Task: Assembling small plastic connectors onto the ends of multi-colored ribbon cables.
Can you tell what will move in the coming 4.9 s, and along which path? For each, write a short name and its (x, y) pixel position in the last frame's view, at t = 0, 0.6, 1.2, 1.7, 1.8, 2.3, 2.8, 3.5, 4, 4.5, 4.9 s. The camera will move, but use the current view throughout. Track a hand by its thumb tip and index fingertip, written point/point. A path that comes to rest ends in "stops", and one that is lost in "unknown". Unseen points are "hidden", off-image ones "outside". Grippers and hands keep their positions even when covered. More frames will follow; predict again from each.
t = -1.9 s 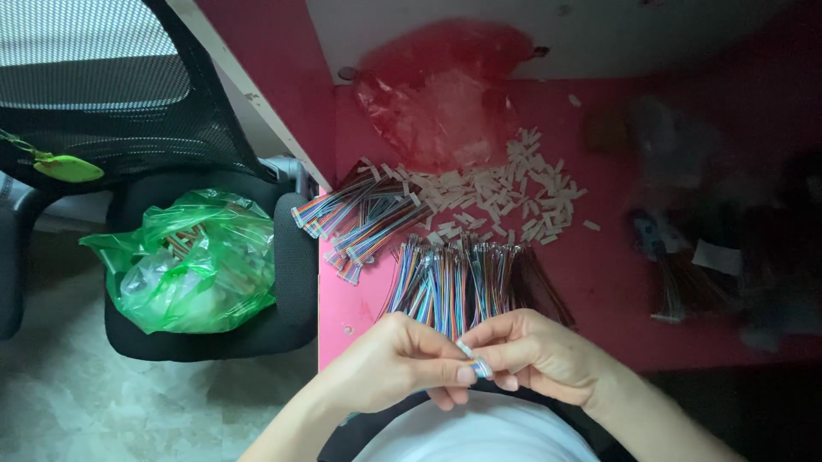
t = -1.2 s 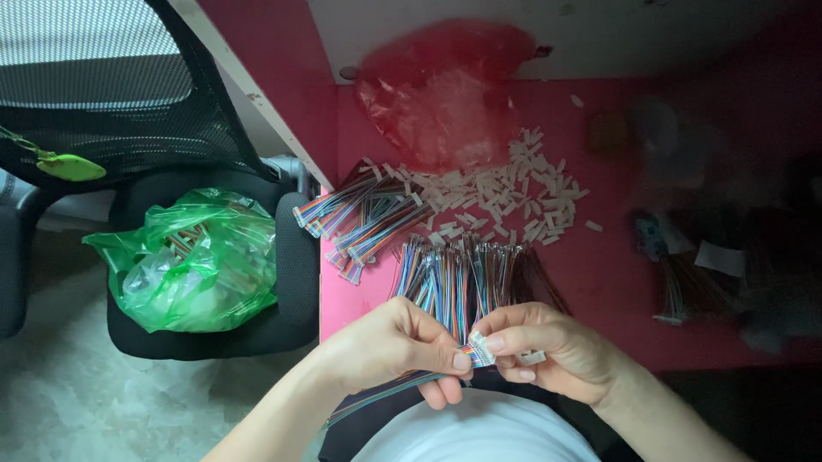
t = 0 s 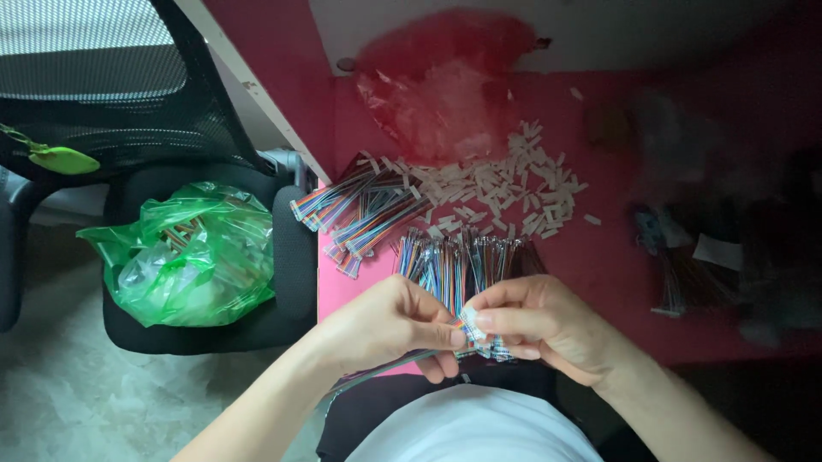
multi-colored ribbon cable: (396, 363) (389, 352) (402, 340) (416, 288) (417, 295) (415, 294) (459, 282) (461, 277) (444, 225) (429, 264) (439, 327)
small white plastic connector: (471, 318) (463, 316) (468, 290) (448, 260) (453, 263) (443, 247) hidden hidden hidden hidden hidden
left hand: (463, 339)/(457, 354) (453, 334)/(449, 344) (455, 304)/(455, 325) (449, 280)/(445, 299) (446, 276)/(441, 297) (445, 268)/(438, 280) (430, 324)/(449, 305) (456, 303)/(456, 255) (462, 268)/(473, 269) (408, 203)/(427, 209) (466, 284)/(476, 289)
right hand: (483, 318)/(469, 318) (473, 322)/(463, 319) (477, 292)/(469, 290) (456, 266)/(453, 264) (460, 263)/(455, 261) (450, 253)/(444, 253) (491, 221)/(484, 229) (482, 266)/(471, 285) (464, 296)/(476, 310) (452, 325)/(465, 339) (465, 240)/(452, 258)

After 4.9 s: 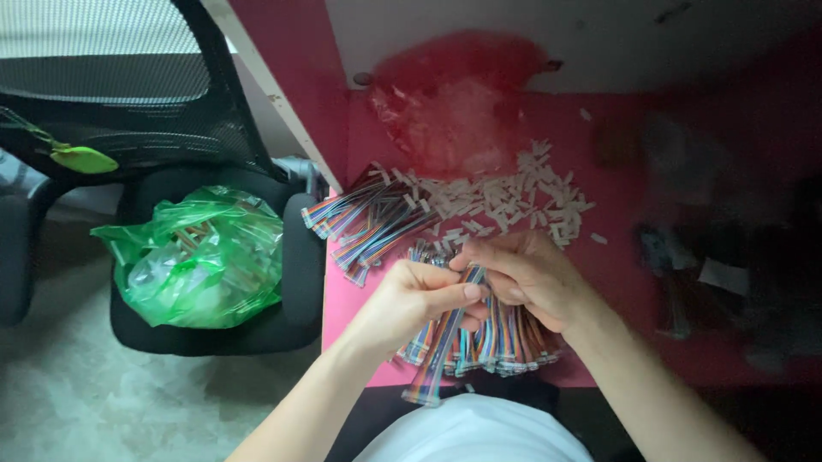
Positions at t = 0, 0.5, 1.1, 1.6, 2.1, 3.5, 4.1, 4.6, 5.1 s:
multi-colored ribbon cable: (446, 334) (427, 337) (419, 331) (416, 338) (399, 341) (406, 348) (403, 349) (422, 317) (405, 190)
small white plastic connector: hidden hidden (459, 270) (470, 296) (473, 300) (462, 300) (456, 306) (460, 279) hidden
left hand: (475, 292)/(484, 297) (460, 269)/(471, 278) (461, 284)/(474, 291) (464, 311)/(472, 320) (458, 311)/(458, 327) (460, 316)/(453, 333) (454, 323)/(439, 343) (460, 289)/(448, 308) (404, 205)/(397, 180)
right hand: (474, 249)/(461, 266) (469, 247)/(457, 262) (479, 288)/(460, 274) (483, 307)/(460, 294) (486, 298)/(473, 294) (471, 305)/(461, 298) (465, 318)/(457, 313) (466, 285)/(460, 282) (535, 196)/(534, 195)

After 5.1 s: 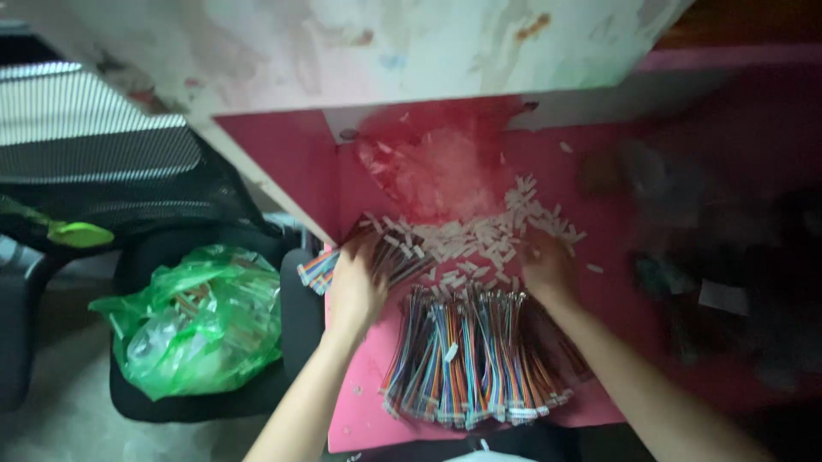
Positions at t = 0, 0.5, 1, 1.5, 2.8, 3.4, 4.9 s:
multi-colored ribbon cable: hidden hidden (415, 336) (424, 325) (402, 314) (407, 305) (415, 402)
handful of white plastic connectors: hidden (530, 243) (522, 226) (504, 260) (470, 364) (482, 363) (480, 325)
left hand: (387, 263)/(378, 239) (400, 364)/(390, 336) (443, 387)/(432, 381) (408, 370)/(406, 366) (382, 293)/(400, 303) (428, 339)/(441, 341) (433, 333)/(445, 340)
right hand: (518, 239)/(519, 237) (505, 244)/(521, 222) (517, 201)/(512, 207) (504, 239)/(498, 240) (433, 381)/(436, 396) (443, 378)/(454, 397) (440, 307)/(429, 323)

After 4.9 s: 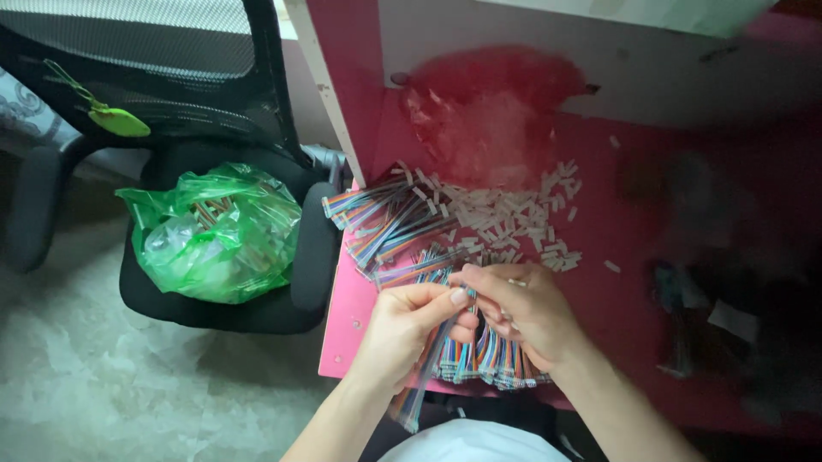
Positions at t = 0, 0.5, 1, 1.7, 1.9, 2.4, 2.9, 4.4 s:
multi-colored ribbon cable: (430, 359) (417, 358) (420, 360) (402, 371) (400, 361) stops
small white plastic connector: hidden (470, 282) (470, 298) (469, 318) (480, 325) (477, 325) (471, 320) (467, 315)
handful of white plastic connectors: (509, 298) (502, 311) (494, 307) (509, 318) (516, 318) (516, 314) (512, 308) (510, 302)
left hand: (460, 298)/(469, 307) (456, 308)/(470, 313) (467, 318)/(477, 326) (469, 336)/(471, 347) (460, 337)/(458, 351) (461, 334)/(454, 350) (460, 337)/(453, 353) (458, 331)/(454, 346)
right hand: (472, 273)/(456, 288) (485, 271)/(472, 291) (469, 283)/(467, 302) (486, 325)/(473, 319) (492, 324)/(476, 321) (490, 320)/(476, 320) (487, 322)/(471, 314) (478, 317)/(471, 314)

